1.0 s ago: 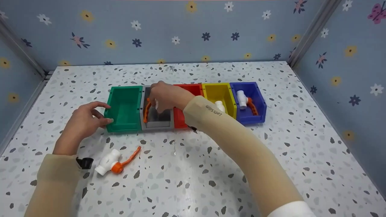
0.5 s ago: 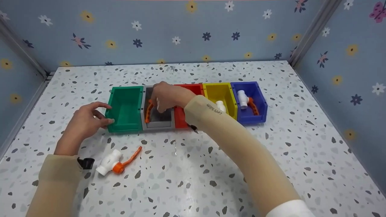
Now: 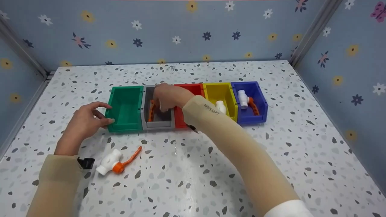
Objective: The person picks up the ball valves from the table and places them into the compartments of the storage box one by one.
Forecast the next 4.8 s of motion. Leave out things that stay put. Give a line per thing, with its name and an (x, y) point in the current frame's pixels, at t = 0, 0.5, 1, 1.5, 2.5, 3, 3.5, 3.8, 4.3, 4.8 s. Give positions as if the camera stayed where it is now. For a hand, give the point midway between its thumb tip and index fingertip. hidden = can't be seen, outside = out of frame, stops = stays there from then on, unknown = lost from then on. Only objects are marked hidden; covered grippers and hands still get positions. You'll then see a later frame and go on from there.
left hand: (108, 111) (108, 111) (109, 111) (109, 111) (109, 111) (108, 111) (108, 112) (107, 114) (107, 131) (116, 154)
right hand: (156, 107) (157, 107) (154, 104) (152, 102) (204, 103) (249, 101) (260, 104) stops

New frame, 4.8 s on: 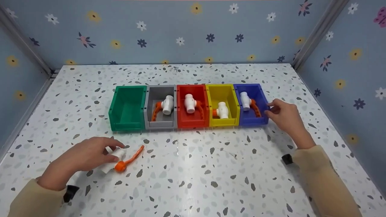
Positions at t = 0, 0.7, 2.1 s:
white ball valve with orange handle: (116, 162) (117, 162) (122, 121)
left hand: (118, 153) (120, 154) (118, 110)

